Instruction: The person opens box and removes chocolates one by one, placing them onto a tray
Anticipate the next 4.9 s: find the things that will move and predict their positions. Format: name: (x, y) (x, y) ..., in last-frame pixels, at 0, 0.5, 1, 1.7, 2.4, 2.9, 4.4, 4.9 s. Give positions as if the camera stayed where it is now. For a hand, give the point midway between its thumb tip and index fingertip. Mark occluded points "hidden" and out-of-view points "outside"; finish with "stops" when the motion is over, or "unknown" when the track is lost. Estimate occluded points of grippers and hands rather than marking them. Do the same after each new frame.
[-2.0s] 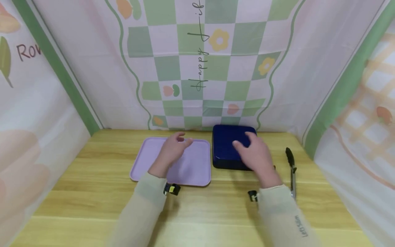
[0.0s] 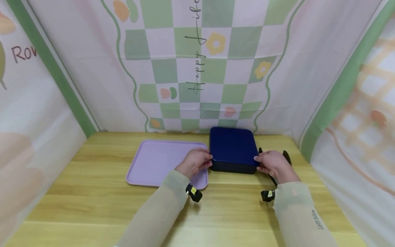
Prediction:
dark blue box lid: (233, 145) (234, 143) (234, 144) (232, 151) (237, 181) (242, 201) (238, 193) (239, 189)
left hand: (220, 155) (220, 153) (219, 152) (214, 150) (218, 177) (222, 197) (227, 206) (228, 203)
right hand: (265, 156) (265, 155) (267, 155) (265, 159) (270, 183) (276, 202) (264, 204) (266, 200)

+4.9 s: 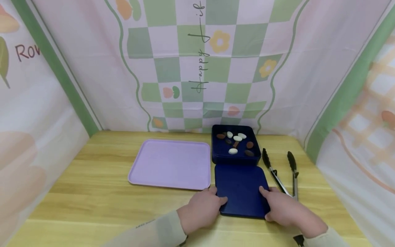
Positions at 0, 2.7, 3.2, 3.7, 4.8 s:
black and steel tongs: (287, 180) hidden (282, 176) (293, 165) (308, 160)
left hand: (231, 204) (161, 180) stops

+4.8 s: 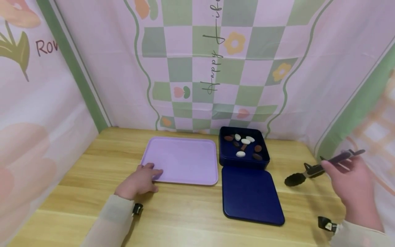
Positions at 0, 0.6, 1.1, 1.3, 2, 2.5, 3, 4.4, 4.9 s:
black and steel tongs: (324, 167) (335, 164) (337, 157) (334, 154) (301, 140) (280, 144) (276, 146) (276, 146) (282, 146)
right hand: (341, 155) (360, 158) (365, 156) (361, 151) (326, 135) (295, 139) (286, 141) (287, 141) (301, 142)

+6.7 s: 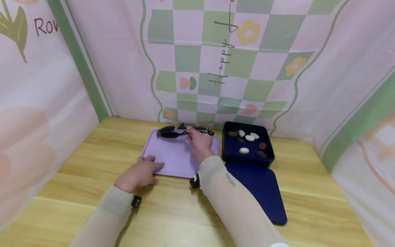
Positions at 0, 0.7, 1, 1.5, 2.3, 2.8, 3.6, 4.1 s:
black and steel tongs: (184, 132) (185, 131) (184, 132) (199, 126) (270, 123) (274, 138) (268, 142) (268, 142)
right hand: (200, 128) (197, 125) (196, 126) (213, 119) (281, 119) (284, 136) (277, 140) (278, 138)

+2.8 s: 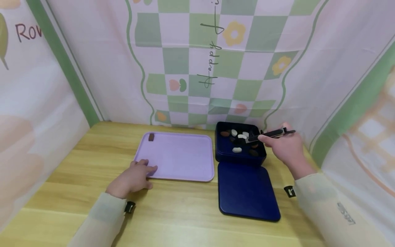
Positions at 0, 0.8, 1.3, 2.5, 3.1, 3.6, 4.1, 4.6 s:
black and steel tongs: (264, 137) (258, 141) (258, 140) (244, 128) (212, 124) (192, 127) (185, 131) (187, 131)
white oval chocolate: (237, 150) (237, 150) (236, 149) (208, 129) (182, 128) (170, 134) (167, 137) (168, 137)
right hand: (273, 134) (267, 138) (268, 136) (259, 122) (228, 118) (205, 121) (196, 126) (197, 127)

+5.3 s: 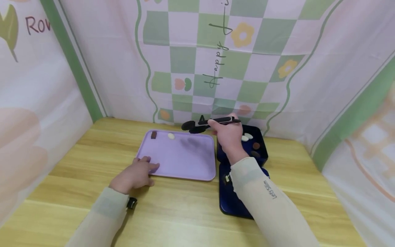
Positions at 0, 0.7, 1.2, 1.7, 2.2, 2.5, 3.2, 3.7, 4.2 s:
black and steel tongs: (210, 124) (251, 126) (261, 130) (260, 135) (258, 136) (261, 136) (271, 136) (251, 125) (228, 123)
dark chocolate piece: (236, 140) (236, 140) (236, 140) (236, 140) (236, 140) (236, 140) (234, 133) (216, 124) (199, 128)
right hand: (223, 121) (266, 121) (274, 126) (270, 132) (265, 134) (270, 133) (286, 129) (267, 120) (241, 116)

